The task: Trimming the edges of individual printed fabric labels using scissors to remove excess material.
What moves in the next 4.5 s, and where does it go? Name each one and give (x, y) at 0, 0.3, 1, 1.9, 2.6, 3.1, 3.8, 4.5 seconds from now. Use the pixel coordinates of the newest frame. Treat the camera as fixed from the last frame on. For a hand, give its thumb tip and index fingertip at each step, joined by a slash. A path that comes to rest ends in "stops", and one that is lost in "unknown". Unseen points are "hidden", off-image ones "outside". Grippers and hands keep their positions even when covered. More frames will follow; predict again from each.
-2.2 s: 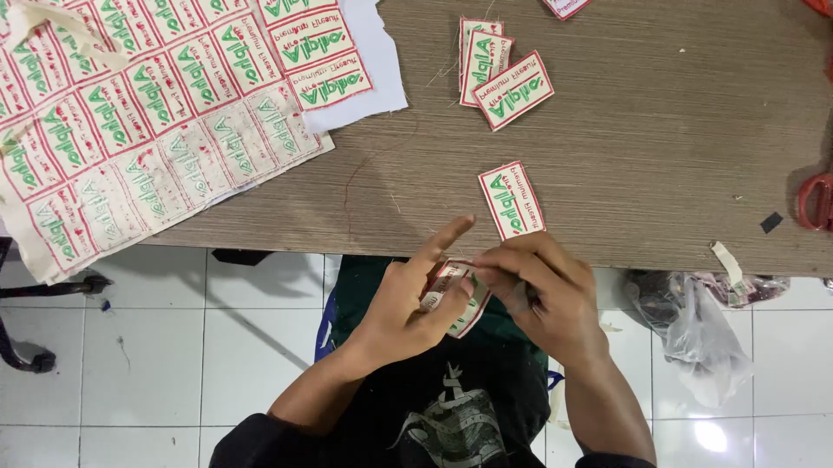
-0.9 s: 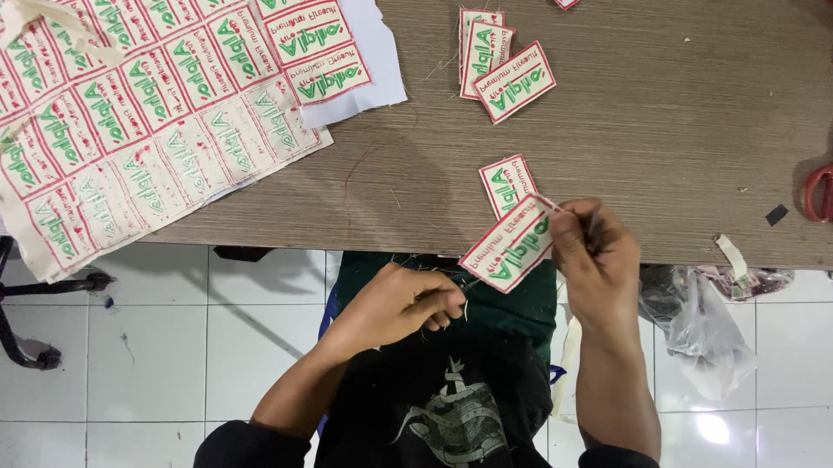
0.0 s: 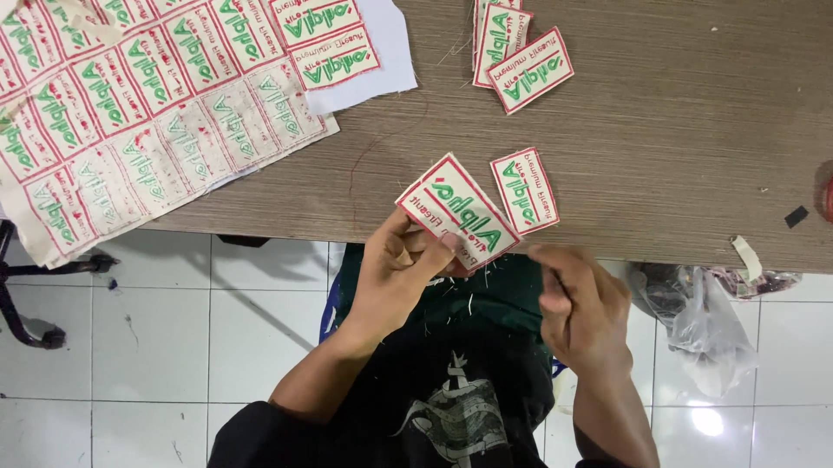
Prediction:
red and green fabric label: (458, 213) (461, 218) (471, 226) (455, 291) (463, 300) (464, 300) stops
small thread snips: (552, 263) (531, 277) (535, 286) (556, 266) (525, 294) stops
left hand: (471, 241)/(459, 208) (462, 243)/(456, 220) (477, 253)/(467, 240) (457, 275)/(455, 276) (467, 281)/(476, 277) (468, 283)/(475, 280) (472, 280)/(483, 275) (481, 289)/(491, 280)
right hand: (553, 295)/(534, 249) (513, 284)/(537, 256) (489, 270)/(497, 281) (544, 278)/(534, 261) (525, 290)/(514, 302) (525, 290)/(516, 302) (519, 290)/(511, 303) (516, 288)/(509, 308)

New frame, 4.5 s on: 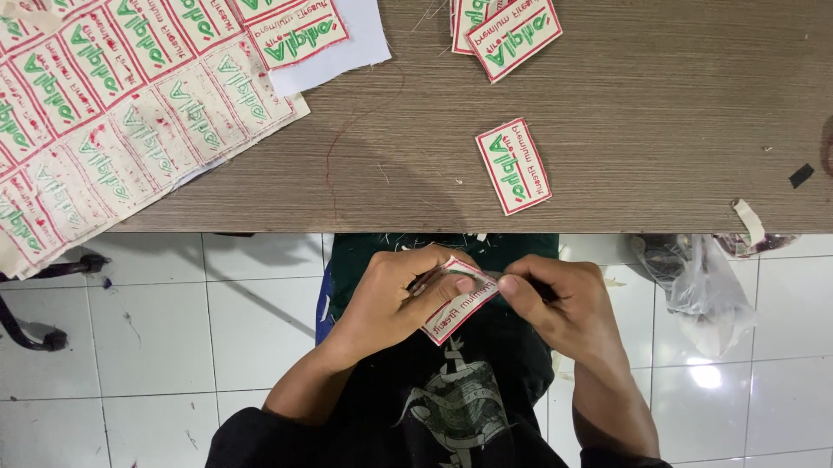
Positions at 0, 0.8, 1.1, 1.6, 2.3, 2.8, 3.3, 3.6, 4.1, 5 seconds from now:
red and green fabric label: (457, 295) (459, 294) (459, 294) (461, 296) (460, 301) (461, 279) (416, 247) (426, 258) (431, 261) (434, 261)
small thread snips: (515, 281) (526, 285) (527, 285) (532, 282) (514, 277) (506, 270) (499, 264) (503, 273) stops
left hand: (470, 278)/(480, 268) (466, 277)/(476, 268) (467, 278)/(477, 269) (469, 280)/(478, 269) (477, 283)/(483, 268) (387, 226)/(412, 211) (444, 262)/(434, 239) (467, 282)/(451, 262) (461, 277)/(449, 267) (460, 284)/(454, 269)
right hand: (508, 273)/(502, 293) (523, 283)/(518, 296) (523, 283)/(520, 299) (527, 275)/(520, 292) (509, 268)/(503, 275) (513, 269)/(508, 273) (511, 275)/(479, 280) (522, 266)/(497, 302) (519, 268)/(501, 301) (518, 268)/(503, 303)

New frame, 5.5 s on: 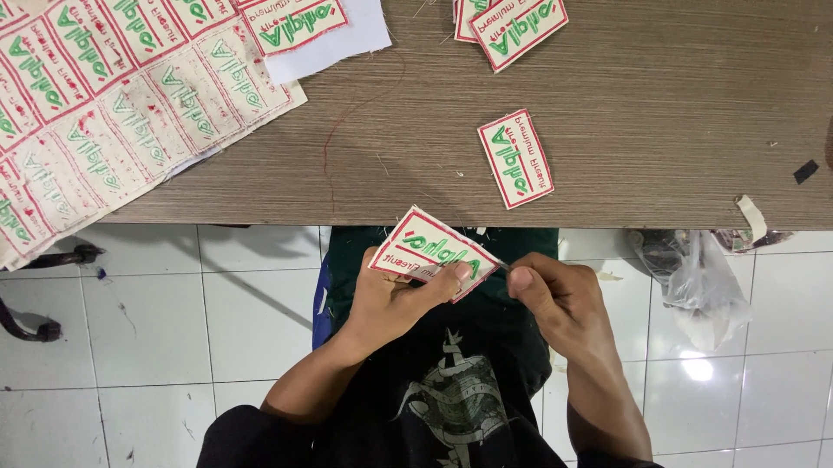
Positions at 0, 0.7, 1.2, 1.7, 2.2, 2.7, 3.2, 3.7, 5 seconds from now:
red and green fabric label: (432, 255) (433, 255) (435, 257) (438, 260) (445, 263) (446, 263) (446, 266) (449, 266) (459, 282)
small thread snips: (505, 268) (506, 267) (503, 265) (502, 266) (500, 266) (500, 265) (541, 267) hidden (502, 277)
left hand: (463, 279)/(458, 263) (461, 277)/(456, 263) (464, 281)/(458, 268) (465, 283)/(461, 269) (475, 290)/(469, 274) (476, 290)/(472, 273) (459, 276)/(453, 286) (450, 273)/(440, 291) (468, 283)/(463, 292)
right hand: (520, 264)/(507, 298) (521, 262)/(506, 297) (517, 261)/(503, 298) (515, 261)/(509, 298) (514, 260)/(500, 297) (514, 259)/(504, 295) (497, 280)/(501, 268) (528, 260)/(503, 269) (517, 281)/(487, 294)

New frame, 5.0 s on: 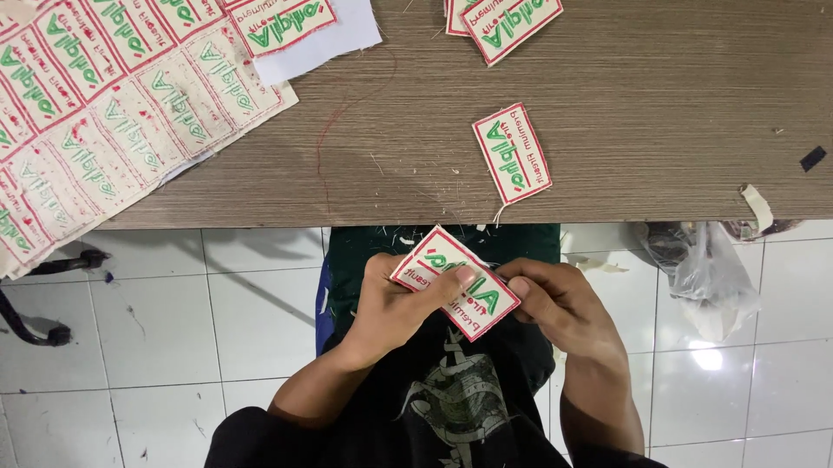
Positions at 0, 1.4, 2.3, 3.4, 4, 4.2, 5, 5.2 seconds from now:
red and green fabric label: (456, 282) (467, 294) (465, 292) (466, 293) (469, 290) (475, 301) (484, 313) (484, 314)
small thread snips: (500, 276) (499, 275) (540, 231) (493, 270) stops
left hand: (465, 283)/(461, 292) (481, 287)/(473, 300) (476, 293)/(471, 303) (484, 285)/(478, 299) (467, 276)/(468, 274) (469, 279)/(470, 281) (477, 282)/(478, 285) (480, 277)/(478, 296)
right hand: (515, 279)/(485, 293) (511, 272)/(485, 290) (534, 236)/(504, 246) (509, 268)/(479, 295) (520, 270)/(492, 301) (512, 273)/(489, 308) (507, 273)/(488, 304) (502, 273)/(488, 306)

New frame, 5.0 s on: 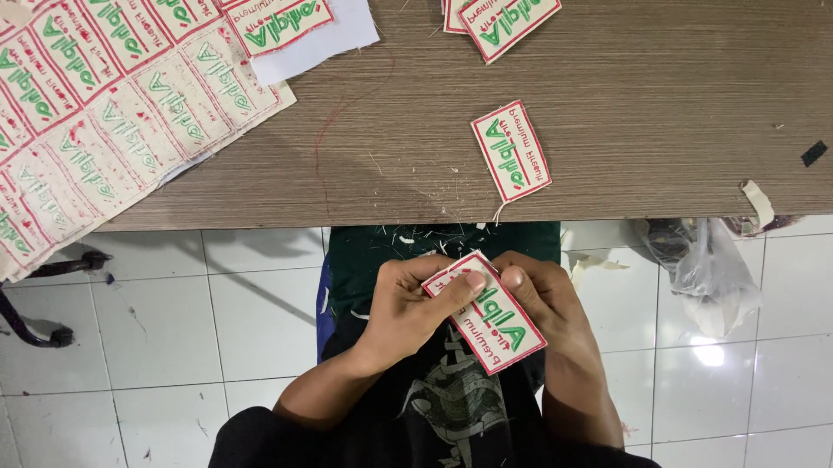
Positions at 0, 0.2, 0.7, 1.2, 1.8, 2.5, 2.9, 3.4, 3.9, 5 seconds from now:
red and green fabric label: (484, 312) (483, 312) (481, 311) (482, 312) (482, 313) (459, 280) (450, 279) (472, 319) (459, 311) (422, 250)
small thread snips: (498, 272) (498, 271) (501, 273) (499, 272) (512, 249) (545, 290) (525, 302) (550, 261) (561, 239) (509, 269)
left hand: (477, 281)/(478, 284) (480, 275)/(478, 295) (479, 281)/(477, 283) (479, 281)/(479, 282) (482, 282)/(483, 284) (459, 249)/(459, 250) (455, 250)/(452, 254) (485, 297)/(485, 289) (472, 295)/(469, 283) (466, 264)/(456, 252)
right hand: (506, 271)/(488, 303) (502, 271)/(488, 305) (514, 272)/(488, 298) (517, 270)/(491, 311) (529, 256)/(500, 298) (519, 296)/(521, 307) (490, 305)/(496, 316) (504, 244)/(492, 251) (528, 237)/(509, 257) (474, 257)/(467, 262)

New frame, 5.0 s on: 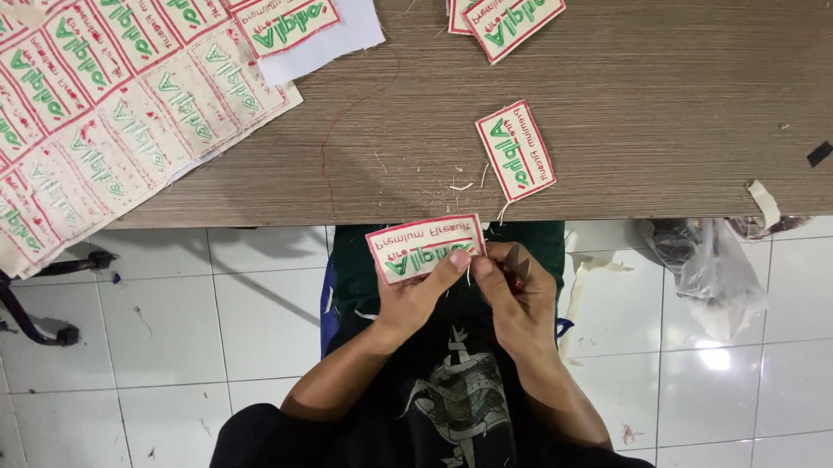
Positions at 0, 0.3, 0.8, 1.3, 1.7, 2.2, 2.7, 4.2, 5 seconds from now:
red and green fabric label: (427, 248) (439, 257) (422, 247) (425, 246) (426, 245) (426, 248) (433, 256) (441, 267) (454, 276)
small thread snips: (514, 268) (528, 267) (495, 259) (492, 263) (492, 263) (527, 290) (479, 304) (529, 279) (495, 246)
left hand: (471, 262)/(461, 251) (456, 299)/(458, 229) (460, 256)/(450, 235) (462, 258)/(454, 238) (461, 256)/(453, 237) (462, 256)/(450, 241) (479, 261)/(464, 249) (475, 276)/(466, 265) (480, 275)/(478, 261)
right hand: (478, 256)/(472, 261) (489, 258)/(486, 257) (509, 259)/(475, 275) (499, 266)/(480, 291) (499, 266)/(481, 293) (487, 271)/(504, 248) (494, 268)/(488, 261) (485, 252)/(495, 250) (502, 251)/(503, 240)

